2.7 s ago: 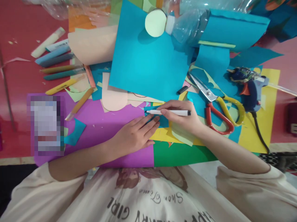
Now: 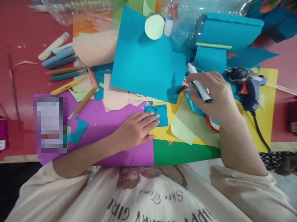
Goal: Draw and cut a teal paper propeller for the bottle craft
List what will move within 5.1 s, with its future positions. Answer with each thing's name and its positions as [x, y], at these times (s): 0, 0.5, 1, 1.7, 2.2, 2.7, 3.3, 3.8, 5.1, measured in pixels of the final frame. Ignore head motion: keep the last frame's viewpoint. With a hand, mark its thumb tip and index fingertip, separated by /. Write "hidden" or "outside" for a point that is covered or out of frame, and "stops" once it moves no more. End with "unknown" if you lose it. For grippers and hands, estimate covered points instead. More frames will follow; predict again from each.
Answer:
white marker pen: [199, 83] [193, 87] [167, 108] [171, 104] [168, 106] [135, 80] [135, 84] stops
black marker cap: [181, 89] [182, 91] [154, 114] [147, 106] [145, 109] [122, 86] [122, 93] stops
small teal paper strip: [161, 116] [161, 116] [161, 116] [161, 116] [161, 116] [161, 123] [165, 105] [154, 104] [150, 112]
left hand: [155, 135]/[158, 123] [157, 126]/[158, 122] [152, 117]/[152, 112] [148, 112]/[143, 108] [146, 115]/[144, 111] [124, 92]/[118, 84] [160, 116]/[156, 120] [157, 107]/[146, 113] [153, 111]/[140, 121]
right hand: [188, 92]/[182, 85] [183, 94]/[180, 88] [157, 120]/[157, 107] [172, 101]/[170, 104] [169, 106]/[168, 108] [159, 121]/[160, 116] [174, 100]/[176, 100] [173, 85]/[168, 96] [181, 95]/[185, 99]

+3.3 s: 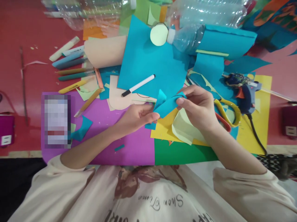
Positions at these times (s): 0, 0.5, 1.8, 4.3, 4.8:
small teal paper strip: [167, 105] [156, 104] [152, 112] [152, 107] [154, 106]
red and yellow scissors: [214, 104] [214, 104] [214, 104] [176, 130] [179, 129]
left hand: [163, 114]/[158, 119] [159, 107]/[148, 112] [155, 111]/[142, 120] [154, 110]/[144, 120] [157, 109]/[146, 120]
right hand: [175, 100]/[177, 101] [174, 87]/[169, 97] [181, 96]/[185, 100] [178, 140]/[173, 145] unknown

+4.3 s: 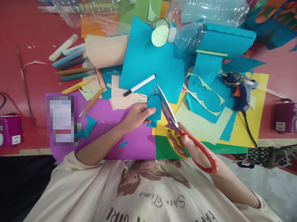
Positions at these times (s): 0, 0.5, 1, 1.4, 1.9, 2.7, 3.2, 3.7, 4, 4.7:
small teal paper strip: [154, 107] [156, 106] [155, 105] [153, 102] [150, 101] [143, 101] [146, 105] [147, 101] [146, 99] [142, 92]
left hand: [156, 110]/[146, 119] [158, 109]/[149, 119] [154, 108]/[146, 116] [149, 104]/[142, 113] [146, 100]/[142, 104] [153, 101]/[152, 114] [159, 107]/[153, 119] [155, 106]/[151, 117] [154, 104]/[151, 116] [147, 96]/[145, 108]

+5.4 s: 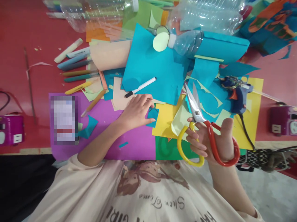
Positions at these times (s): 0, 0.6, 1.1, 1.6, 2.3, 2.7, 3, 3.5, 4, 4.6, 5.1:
small teal paper strip: [152, 117] [150, 107] [149, 109] [150, 108] [151, 109] [149, 109] [148, 108] [152, 103] [153, 107] [150, 104] [147, 101]
red and yellow scissors: [200, 119] [184, 125] [172, 129] [170, 129] [170, 128] [171, 129] stops
left hand: [152, 119]/[151, 109] [156, 107]/[147, 110] [149, 103]/[134, 112] [150, 104]/[133, 113] [151, 105]/[134, 113] [149, 104]/[132, 111] [149, 101]/[133, 111] [153, 101]/[144, 113] [151, 106]/[140, 117] [147, 103]/[140, 112] [146, 99]/[140, 105]
right hand: [233, 116]/[189, 121] [206, 125]/[171, 130] [186, 137]/[163, 135] [181, 136]/[165, 142] [179, 136]/[164, 140] [178, 137]/[162, 135] [181, 138]/[163, 133] [182, 135]/[169, 142] unknown

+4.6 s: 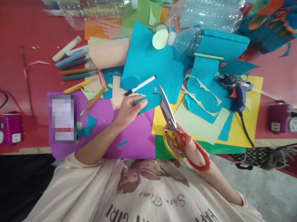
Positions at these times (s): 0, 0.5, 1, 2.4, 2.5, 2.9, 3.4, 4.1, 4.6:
small teal paper strip: [150, 102] [147, 99] [144, 98] [141, 98] [144, 99] [151, 106] [154, 99] [157, 101] [154, 112]
small teal paper strip: [130, 82] [130, 82] [130, 82] [130, 82] [130, 82] [130, 82] [130, 82] [125, 81] [149, 99]
red and yellow scissors: [172, 126] [173, 127] [173, 129] [182, 127] [195, 121] [195, 102] stops
left hand: [146, 102]/[139, 111] [146, 97]/[140, 104] [141, 94]/[133, 104] [142, 89]/[135, 101] [145, 91]/[137, 101] [156, 102]/[148, 105] [152, 100]/[149, 96] [128, 89]/[123, 64] [152, 107]/[155, 88]
right hand: [187, 136]/[165, 134] [185, 137]/[166, 133] [183, 142]/[172, 144] [182, 139]/[173, 133] [187, 129]/[185, 120] [199, 108]/[202, 100] [154, 100]/[155, 91] [161, 99]/[158, 99] [152, 104]/[156, 107]

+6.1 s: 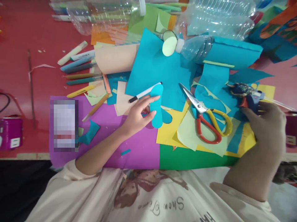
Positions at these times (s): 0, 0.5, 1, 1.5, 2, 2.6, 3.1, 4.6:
small teal paper strip: [156, 106] [157, 107] [159, 103] [160, 101] [160, 101] [160, 101] [160, 101] [157, 99]
blue hot glue gun: [248, 97] [280, 105] [205, 98] [193, 103] [191, 105] [190, 106] [190, 105] [192, 102]
left hand: [157, 112]/[161, 99] [157, 113]/[162, 98] [161, 111]/[163, 92] [163, 113]/[164, 87] [163, 112]/[165, 87] [163, 112]/[166, 88] [163, 112]/[165, 88] [161, 111]/[160, 85]
right hand: [234, 108]/[251, 110] [248, 126]/[256, 119] [194, 109]/[193, 112] [182, 111]/[183, 112] [179, 113]/[180, 114] [178, 114]/[183, 115] [178, 113]/[183, 115] [181, 109]/[186, 113]

